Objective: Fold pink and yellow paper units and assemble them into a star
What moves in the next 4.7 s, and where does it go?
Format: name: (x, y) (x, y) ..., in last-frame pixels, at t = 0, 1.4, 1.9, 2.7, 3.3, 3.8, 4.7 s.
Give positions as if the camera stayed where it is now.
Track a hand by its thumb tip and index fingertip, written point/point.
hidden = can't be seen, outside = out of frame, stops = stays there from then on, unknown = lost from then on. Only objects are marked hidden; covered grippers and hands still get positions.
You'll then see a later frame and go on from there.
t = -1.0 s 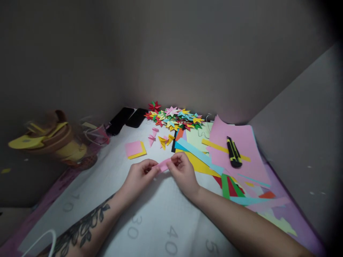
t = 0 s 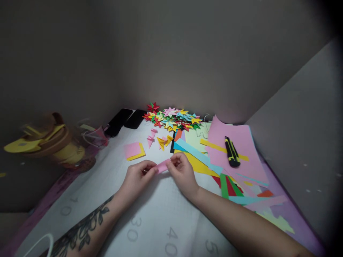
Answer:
small folded pink paper: (163, 166) (165, 163) (162, 162) (156, 165) (162, 160) (162, 161) (160, 163)
left hand: (156, 169)/(157, 170) (155, 166)/(157, 170) (157, 166)/(156, 163) (156, 171)/(155, 161) (157, 172)/(154, 156) (158, 170)/(152, 163) (150, 169)/(150, 158)
right hand: (168, 162)/(171, 160) (161, 168)/(168, 155) (165, 164)/(171, 155) (167, 159)/(173, 152) (167, 159)/(169, 164) (159, 167)/(163, 171) (173, 157)/(166, 167)

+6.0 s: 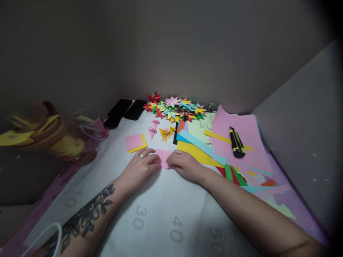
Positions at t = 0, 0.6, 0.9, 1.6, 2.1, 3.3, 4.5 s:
left hand: (156, 168)/(164, 168) (157, 171)/(163, 170) (157, 170)/(163, 170) (156, 171)/(162, 171) (157, 172)/(163, 169) (156, 164)/(158, 165) (158, 162)/(157, 164)
right hand: (170, 164)/(167, 170) (168, 158)/(168, 162) (174, 164)/(168, 164) (167, 158)/(169, 162) (166, 157)/(168, 161) (172, 165)/(162, 166) unknown

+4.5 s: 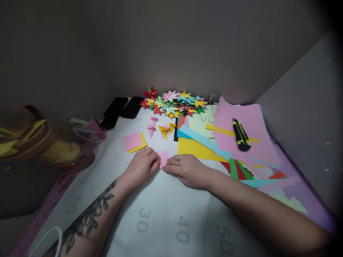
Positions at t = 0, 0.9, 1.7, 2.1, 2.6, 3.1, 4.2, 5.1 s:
small folded pink paper: (163, 158) (164, 158) (161, 159) (161, 161) (169, 166) (161, 158) (157, 160) (159, 163)
left hand: (159, 161)/(158, 164) (159, 160)/(158, 162) (155, 162)/(155, 160) (153, 161)/(155, 160) (160, 161)/(162, 158) (158, 161)/(156, 158) (153, 175)/(161, 168) (153, 184)/(162, 176)

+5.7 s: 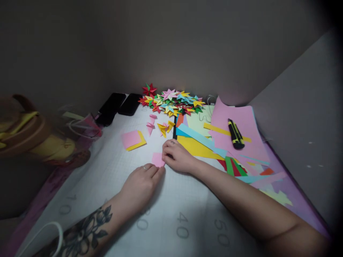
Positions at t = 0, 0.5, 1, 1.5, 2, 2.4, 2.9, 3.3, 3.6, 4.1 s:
left hand: (155, 179)/(162, 172) (155, 180)/(160, 175) (153, 182)/(161, 176) (158, 183)/(162, 182) (158, 185)/(162, 182) (158, 189)/(163, 184) (147, 173)/(156, 161) (150, 166)/(155, 154) (154, 167)/(158, 168) (156, 164)/(156, 168)
right hand: (163, 156)/(164, 160) (162, 156)/(164, 160) (162, 156)/(164, 160) (169, 147)/(169, 144) (172, 166)/(163, 162) (175, 165)/(164, 159) (172, 170)/(162, 167) (171, 169)/(162, 167) (169, 171)/(160, 170) (169, 175)/(160, 175)

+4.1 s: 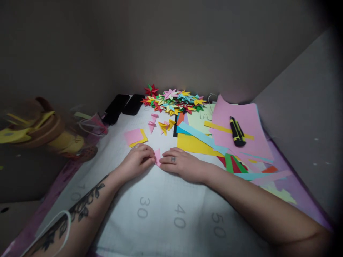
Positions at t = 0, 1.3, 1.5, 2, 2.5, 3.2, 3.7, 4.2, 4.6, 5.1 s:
small folded pink paper: (158, 158) (158, 157) (157, 157) (155, 156) (156, 160) (157, 165) (160, 164) (176, 141) (170, 143) (172, 144)
left hand: (156, 159)/(156, 163) (156, 155)/(154, 157) (153, 154)/(150, 154) (147, 150)/(147, 150) (151, 156)/(151, 155) (156, 164)/(153, 158) (157, 165)/(153, 166) (182, 146)/(178, 145) (176, 146)/(174, 151) (178, 147)/(172, 146)
right hand: (167, 169)/(160, 170) (167, 171)/(159, 171) (167, 172)/(158, 172) (169, 171)/(158, 172) (169, 176)/(154, 171) (175, 165)/(166, 169) (168, 166)/(164, 164) (181, 144)/(182, 147) (174, 149)/(179, 156) (179, 150)/(177, 150)

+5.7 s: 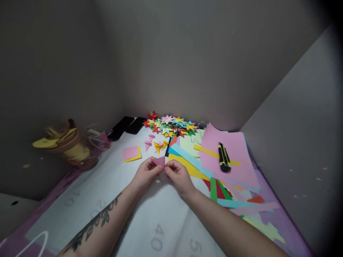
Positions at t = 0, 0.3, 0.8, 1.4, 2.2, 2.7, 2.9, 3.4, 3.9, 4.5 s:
right hand: (164, 167)/(166, 169) (166, 166)/(167, 169) (164, 167)/(164, 167) (166, 169)/(168, 169) (163, 168)/(164, 166) (164, 167)/(168, 165) (165, 167)/(167, 165) (164, 167)/(165, 168) (164, 167)/(168, 164) (164, 166)/(166, 162)

